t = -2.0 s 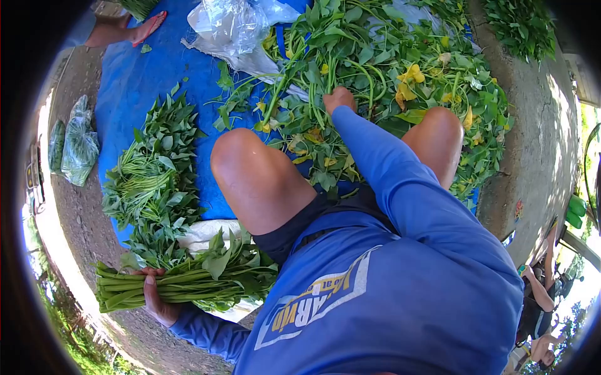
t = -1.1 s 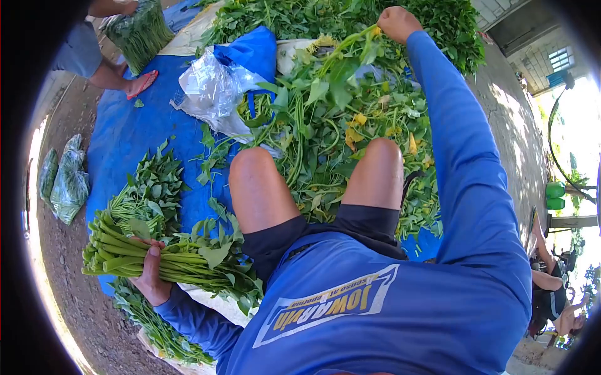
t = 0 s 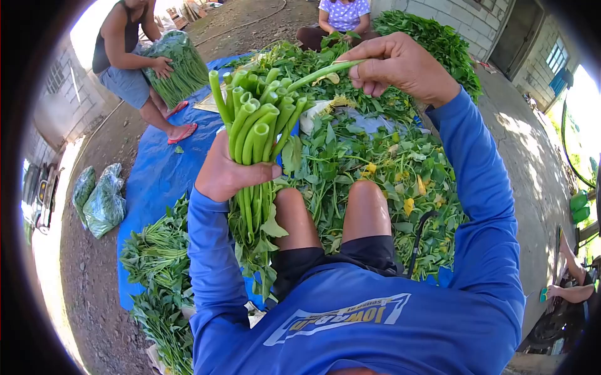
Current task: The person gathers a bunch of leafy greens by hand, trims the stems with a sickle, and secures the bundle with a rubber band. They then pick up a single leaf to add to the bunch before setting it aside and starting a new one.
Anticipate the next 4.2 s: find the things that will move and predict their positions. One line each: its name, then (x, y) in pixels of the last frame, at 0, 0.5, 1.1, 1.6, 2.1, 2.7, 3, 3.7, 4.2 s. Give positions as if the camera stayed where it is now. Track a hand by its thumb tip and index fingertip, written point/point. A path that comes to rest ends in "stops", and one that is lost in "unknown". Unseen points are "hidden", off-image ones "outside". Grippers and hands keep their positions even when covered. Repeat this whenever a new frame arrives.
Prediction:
bunch of leafy green stems: (252, 178) (261, 197) (259, 210) (255, 210) (256, 207) (257, 201) (262, 203) (235, 199) (240, 189)
single leafy green stem: (305, 80) (329, 143) (301, 142) (301, 140) (308, 125) (350, 102) (291, 133) (282, 167) (254, 186)
left hand: (276, 170)/(274, 134) (281, 212)/(282, 169) (275, 203)/(270, 167) (269, 199)/(268, 175) (266, 176)/(265, 159) (265, 165)/(261, 163) (269, 169)/(267, 159) (223, 162)/(230, 142) (236, 154)/(239, 133)
right hand: (354, 70)/(341, 64) (393, 131)/(390, 127) (305, 154)/(298, 151) (353, 123)/(355, 115) (304, 114)/(301, 113) (322, 88)/(329, 84) (267, 133)/(273, 136) (286, 167)/(282, 163) (246, 164)/(254, 163)

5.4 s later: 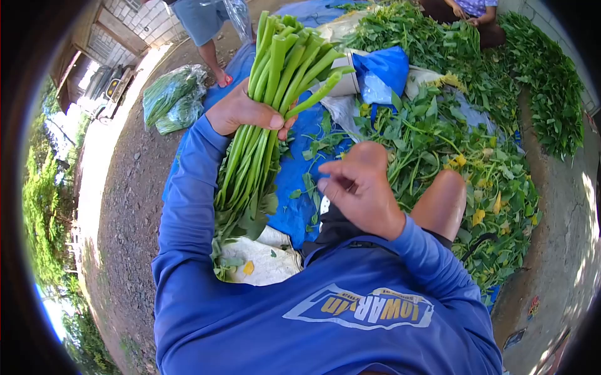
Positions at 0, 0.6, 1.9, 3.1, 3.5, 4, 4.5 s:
bunch of leafy green stems: (260, 136) (358, 193) (396, 201) (224, 143) (390, 217) (414, 216) (418, 220)
left hand: (281, 122)/(296, 98) (377, 190)/(386, 172) (408, 211)/(416, 192) (213, 82)/(221, 58) (403, 218)/(404, 198) (424, 218)/(422, 201) (425, 226)/(426, 212)
right hand: (325, 189)/(323, 173) (391, 163)/(389, 166) (422, 168)/(430, 139) (492, 222)/(489, 219) (527, 297)/(527, 296) (536, 309)/(534, 312) (548, 319)/(544, 322)

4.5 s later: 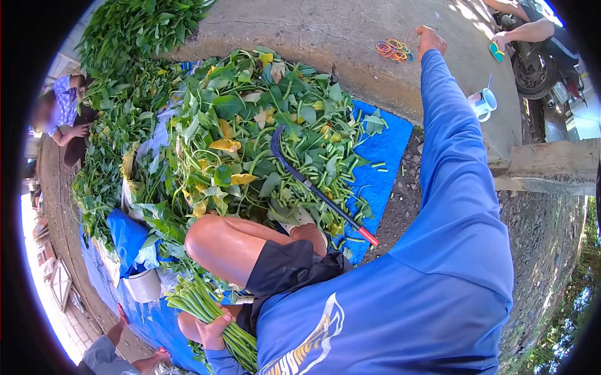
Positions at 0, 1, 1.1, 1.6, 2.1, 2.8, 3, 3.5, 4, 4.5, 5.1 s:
bunch of leafy green stems: (222, 324) (218, 322) (219, 324) (220, 328) (240, 343) (233, 341) (238, 332) (235, 318) (232, 319) (214, 339) (226, 337)
green rubber band: hidden hidden hidden hidden hidden hidden hidden hidden (212, 295) (214, 330) (223, 326)
left hand: (226, 316)/(217, 305) (226, 316)/(218, 303) (224, 315)/(218, 304) (227, 317)/(218, 307) (229, 330)/(224, 316) (175, 319)/(195, 293) (184, 293)/(212, 286) (213, 295)/(212, 302) (206, 297)/(209, 307) (197, 331)/(200, 327) (194, 336)/(195, 316)
right hand: (417, 28)/(421, 35) (392, 29)/(396, 28) (374, 48)/(378, 47) (257, 172)/(251, 167) (218, 323)/(208, 299) (203, 328)/(189, 311) (212, 323)/(197, 305) (247, 313)/(234, 296) (229, 323)/(206, 309) (225, 325)/(217, 317) (220, 299)/(218, 314)

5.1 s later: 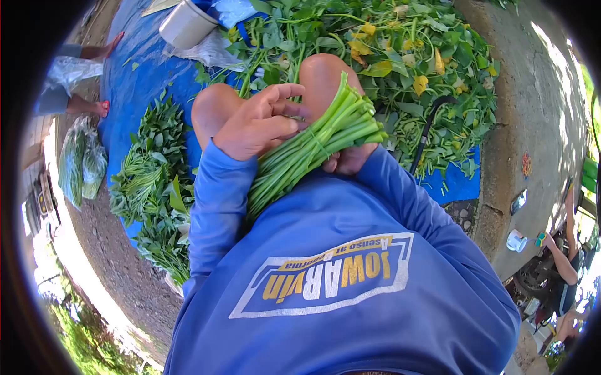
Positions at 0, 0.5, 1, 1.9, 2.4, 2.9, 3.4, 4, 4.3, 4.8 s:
bunch of leafy green stems: (299, 155) (272, 138) (284, 136) (304, 144) (294, 143) (246, 96) (233, 87) (237, 93) (232, 88) (207, 95)
green rubber band: (319, 142) (296, 105) (308, 107) (326, 120) (311, 111) (181, 92) (152, 94) (172, 84) (176, 84) (105, 119)
left hand: (298, 110)/(305, 97) (277, 82)/(304, 103) (295, 89)/(306, 114) (331, 150)/(319, 125) (316, 143)/(317, 116) (183, 166)/(221, 70) (172, 112)/(196, 80) (153, 58)/(190, 50) (133, 64)/(195, 57) (128, 137)/(153, 91)
right hand: (344, 120)/(319, 126) (302, 79)/(329, 87) (338, 96)/(339, 100) (348, 110)/(353, 94) (328, 66)/(330, 32) (143, 58)/(144, 43) (153, 36)/(164, 3) (140, 42)/(160, 20) outside (51, 145)/(64, 81)

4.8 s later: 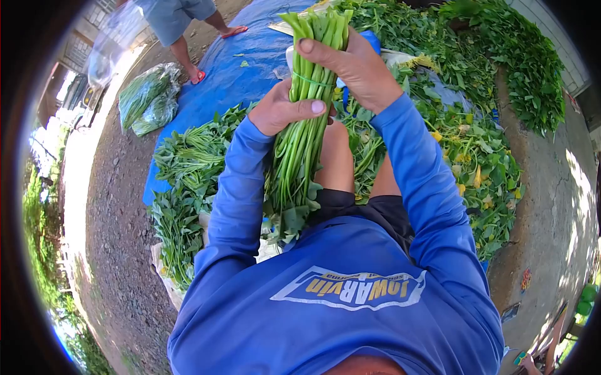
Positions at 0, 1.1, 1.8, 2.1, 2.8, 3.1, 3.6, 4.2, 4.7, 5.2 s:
bunch of leafy green stems: (303, 127) (168, 175) (189, 136) (215, 138) stops
handful of loose leafy stems: (381, 143) (381, 143) (381, 143) (381, 143) (381, 143) (386, 133) (378, 120) (351, 96) (364, 99) (397, 61)
left hand: (320, 102)/(330, 94) (116, 150)/(116, 149) (125, 139)/(125, 145) (153, 158)/(154, 157) (297, 109)/(296, 106) (388, 152)/(371, 155) (384, 152)/(371, 143) (342, 123)/(330, 122) (353, 134)/(344, 130) (406, 59)/(407, 64)
right hand: (299, 52)/(301, 30) (433, 132)/(433, 128) (440, 160)/(441, 157) (450, 166)/(450, 162) (464, 217)/(466, 213) (490, 225)/(498, 221) (486, 224)/(490, 220) (483, 218)/(488, 215) (482, 218)/(488, 214) (481, 214)/(487, 210)

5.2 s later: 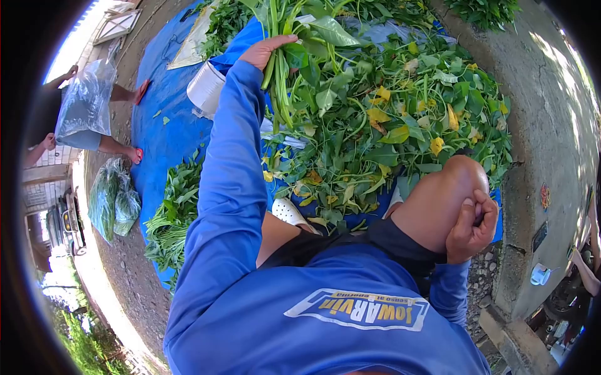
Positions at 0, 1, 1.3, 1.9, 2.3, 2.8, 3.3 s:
handful of loose leafy stems: (282, 47) (294, 88) stops
left hand: (290, 38)/(296, 42) (283, 121)/(278, 113) (291, 134)/(283, 122) (310, 137)/(306, 126) (333, 171)/(335, 159) (271, 257)/(272, 229) (180, 321)/(183, 287)
right hand: (470, 201)/(476, 193) (457, 174)/(467, 153) (359, 123)/(362, 115) (339, 149)/(343, 142) (347, 186)/(349, 178) (486, 174)/(483, 166) (534, 293)/(533, 276)

